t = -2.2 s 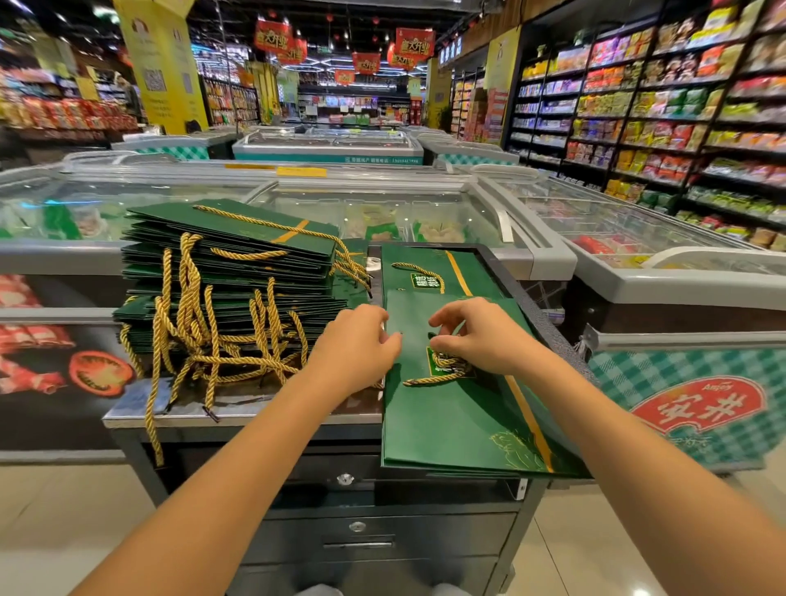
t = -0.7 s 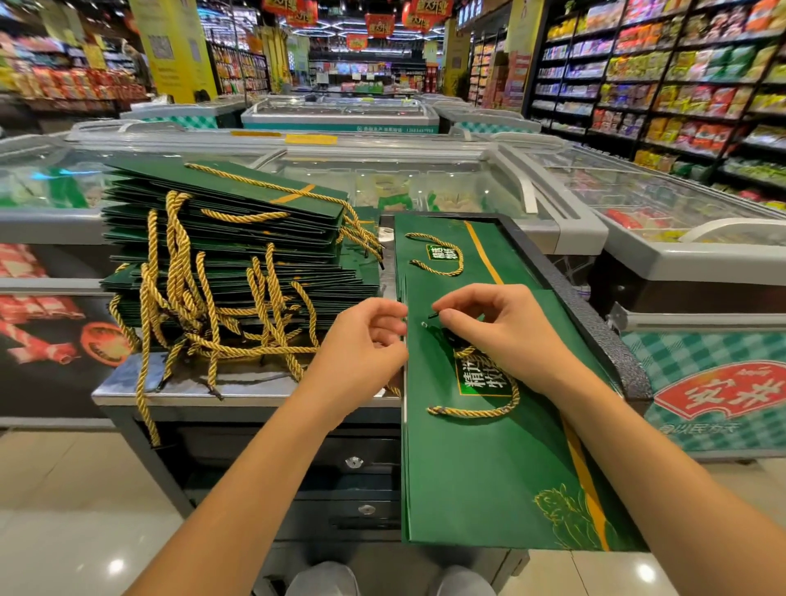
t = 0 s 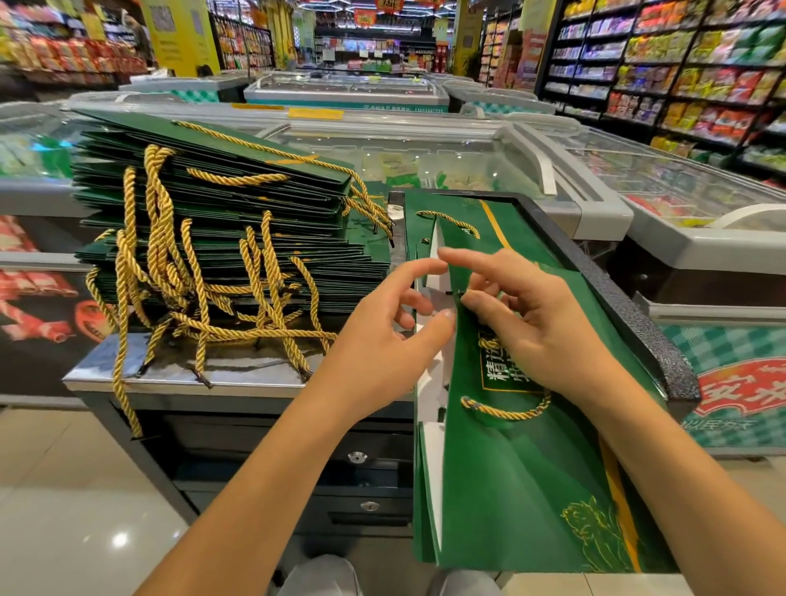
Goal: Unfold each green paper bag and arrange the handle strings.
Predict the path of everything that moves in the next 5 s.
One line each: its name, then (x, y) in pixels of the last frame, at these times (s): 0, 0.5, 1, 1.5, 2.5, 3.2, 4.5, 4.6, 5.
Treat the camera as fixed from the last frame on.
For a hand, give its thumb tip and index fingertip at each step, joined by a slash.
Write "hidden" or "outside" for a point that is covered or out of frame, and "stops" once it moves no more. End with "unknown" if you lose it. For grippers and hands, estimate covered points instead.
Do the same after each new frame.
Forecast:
green paper bag with gold rope handles: (534, 393) (531, 391) (523, 388) (533, 393) (542, 387) (510, 349) outside (521, 33) (512, 247)
left hand: (447, 311)/(455, 267) (450, 307)/(456, 289) (410, 304)/(414, 305) (442, 344)/(437, 293) (437, 339)/(431, 290) (409, 316)/(409, 260) (700, 112)/(559, 79) (620, 49)/(545, 116) (385, 116)/(431, 131)
right hand: (468, 298)/(444, 260) (466, 303)/(452, 291) (468, 313)/(452, 284) (462, 296)/(461, 295) (508, 349)/(556, 363) (594, 311)/(616, 313) (629, 145)/(621, 105) (558, 179)/(537, 126) (613, 210)/(652, 153)

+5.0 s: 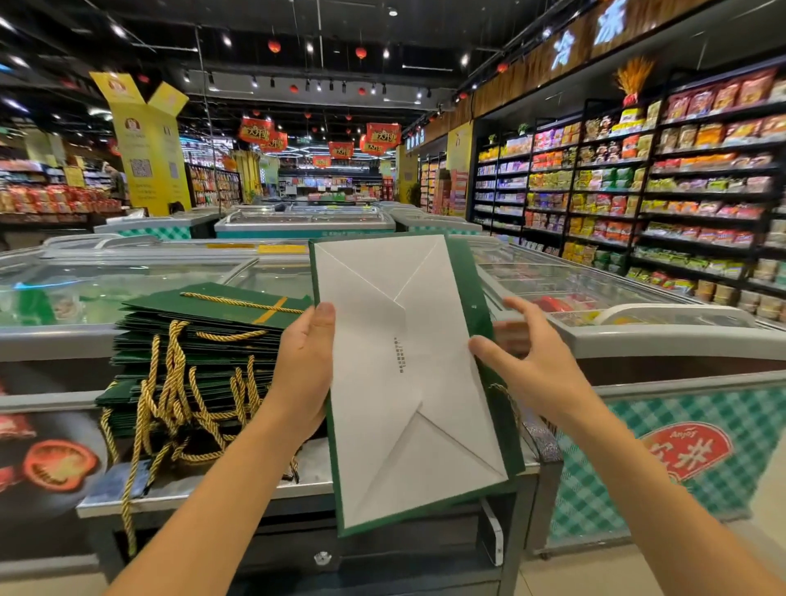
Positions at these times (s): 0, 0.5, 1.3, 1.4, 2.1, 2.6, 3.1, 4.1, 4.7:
green paper bag with gold rope handles: (415, 369) (431, 400) (424, 429) (423, 429) (409, 464) stops
left hand: (331, 304)/(358, 307) (366, 381)/(367, 358) (418, 439)/(418, 407) (418, 438)/(419, 407) (410, 466)/(412, 439) (387, 411)/(402, 415) (467, 409)/(462, 402) (449, 407)/(449, 399) (452, 413)/(452, 409)
right hand: (469, 342)/(490, 304) (498, 387)/(499, 379) (523, 438)/(535, 445) (533, 408)/(536, 409) (501, 345)/(494, 342) (474, 412)/(444, 379) (467, 415)/(468, 393) (482, 409)/(478, 394) (463, 414)/(458, 402)

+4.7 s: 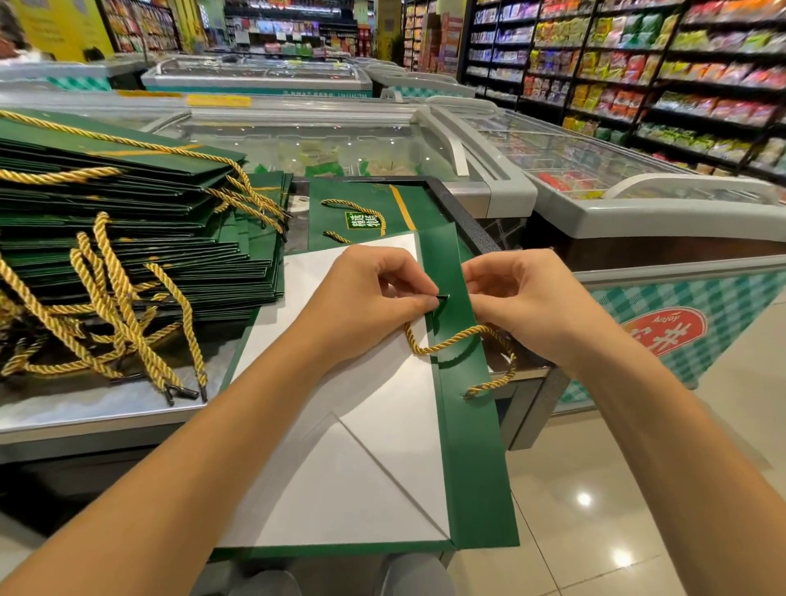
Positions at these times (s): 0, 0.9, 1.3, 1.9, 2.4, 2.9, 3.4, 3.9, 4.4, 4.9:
green paper bag with gold rope handles: (375, 375) (380, 373) (378, 375) (380, 380) (370, 390) (367, 393) (355, 402) (345, 411) (350, 414) (419, 363)
left hand: (433, 303)/(433, 297) (439, 304)/(462, 270) (446, 304)/(460, 284) (450, 354)/(466, 344) (448, 340)/(449, 343) (384, 283)/(365, 288) (338, 300)/(336, 319) (319, 333)/(291, 368) (268, 351)/(229, 363) (288, 304)/(282, 280)
right hand: (449, 304)/(442, 288) (479, 284)/(469, 287) (503, 268)/(487, 255) (462, 307)/(449, 290) (448, 324)/(444, 289) (437, 336)/(442, 287) (434, 344)/(437, 287) (430, 345)/(433, 289) (439, 338)/(491, 362) (537, 272)/(540, 267)

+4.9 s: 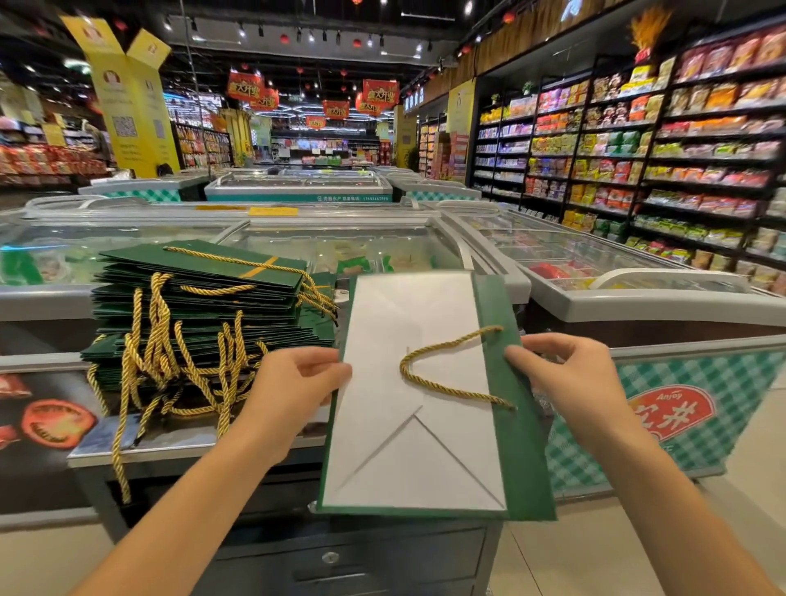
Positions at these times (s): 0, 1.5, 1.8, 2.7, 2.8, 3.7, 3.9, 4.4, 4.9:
green paper bag with gold rope handles: (432, 387) (414, 301) (404, 305) (401, 295) stops
green paper bag with gold rope handles: (215, 263) (215, 263) (215, 263) (215, 263) (215, 263) (264, 257) (308, 242) (386, 289) (420, 370)
left hand: (349, 368)/(345, 353) (361, 320)/(366, 318) (395, 307)/(384, 297) (377, 263)/(376, 264) (330, 239)/(332, 240) (185, 255)/(163, 257) (231, 265)/(189, 246) (302, 292)/(268, 274) (348, 409)/(330, 390)
right hand: (509, 348)/(511, 345) (459, 300)/(452, 297) (420, 302)/(426, 288) (399, 280)/(401, 293) (364, 274)/(368, 292) (324, 287)/(332, 287) (351, 303)/(349, 288) (400, 357)/(403, 333) (488, 421)/(484, 401)

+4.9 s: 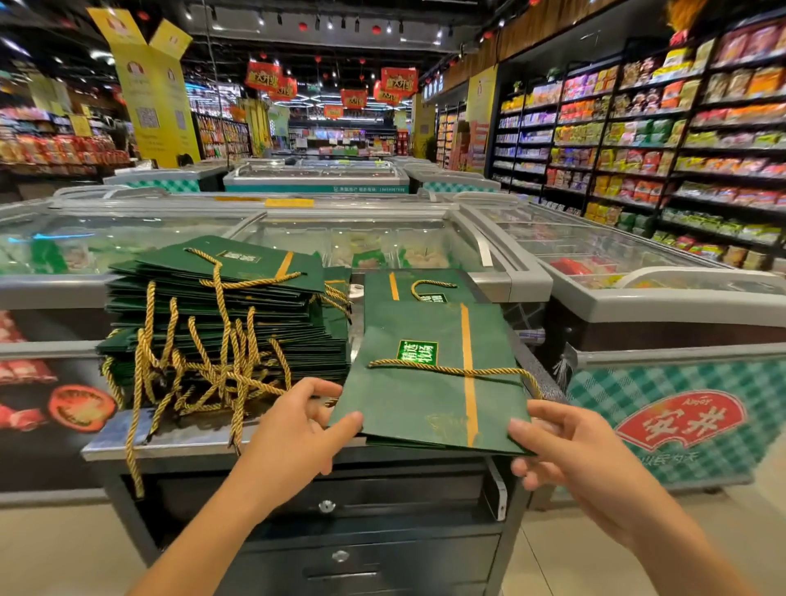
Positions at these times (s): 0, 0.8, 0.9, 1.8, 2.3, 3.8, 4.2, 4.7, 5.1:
green paper bag with gold rope handles: (436, 371) (432, 372) (434, 374) (464, 410) (457, 421) (465, 423) (468, 427) (466, 420) (461, 425)
left hand: (360, 412)/(342, 391) (384, 393)/(359, 355) (382, 395)/(358, 357) (380, 385)/(374, 371) (365, 372)/(371, 363) (387, 365)/(390, 342) (394, 359)/(389, 367) (367, 356)/(364, 359) (385, 396)/(375, 354)
right hand: (508, 430)/(504, 408) (508, 374)/(505, 370) (508, 370)/(507, 373) (426, 368)/(424, 346) (393, 354)/(387, 352) (403, 357)/(398, 355) (406, 356)/(398, 352) (392, 357)/(393, 355) (394, 366)/(387, 365)

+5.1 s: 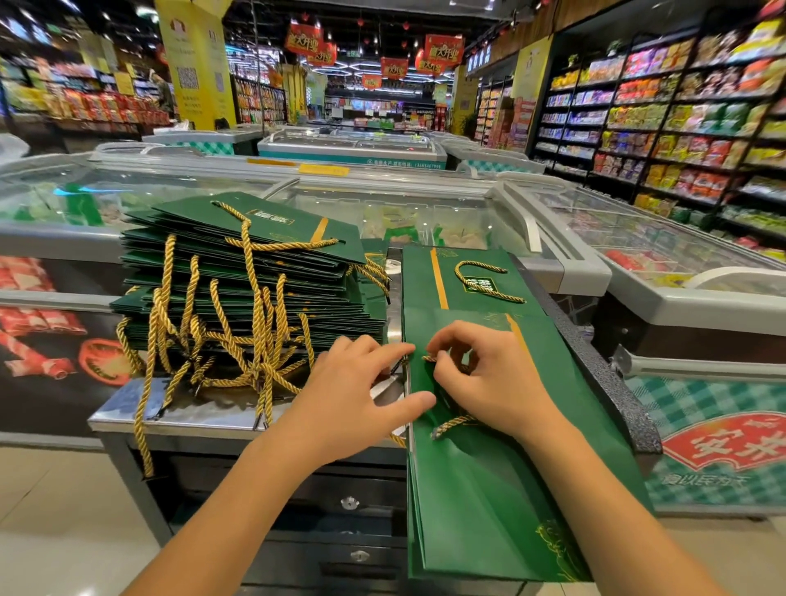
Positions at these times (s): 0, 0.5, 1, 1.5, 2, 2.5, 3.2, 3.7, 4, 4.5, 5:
green paper bag with gold rope handles: (506, 430) (509, 425) (514, 424) (514, 426) (509, 420) (496, 407) (552, 364) (526, 343) (496, 388) (473, 394) (479, 391)
left hand: (431, 395)/(417, 342) (429, 401)/(414, 349) (427, 394)/(416, 344) (427, 395)/(417, 343) (428, 390)/(403, 382) (405, 369)/(399, 349) (475, 235)/(525, 241) (472, 284)/(493, 242) (441, 390)/(460, 379) (419, 383)/(437, 383) (422, 386)/(435, 362)
right hand: (438, 358)/(431, 355) (468, 368)/(474, 375) (502, 339)/(502, 336) (494, 411)/(493, 415) (530, 379)/(566, 365) (548, 378)/(568, 353) (530, 212)/(504, 249) (612, 284)/(602, 266) (572, 366)/(564, 346) (445, 417)/(442, 415) (540, 389)/(546, 391)

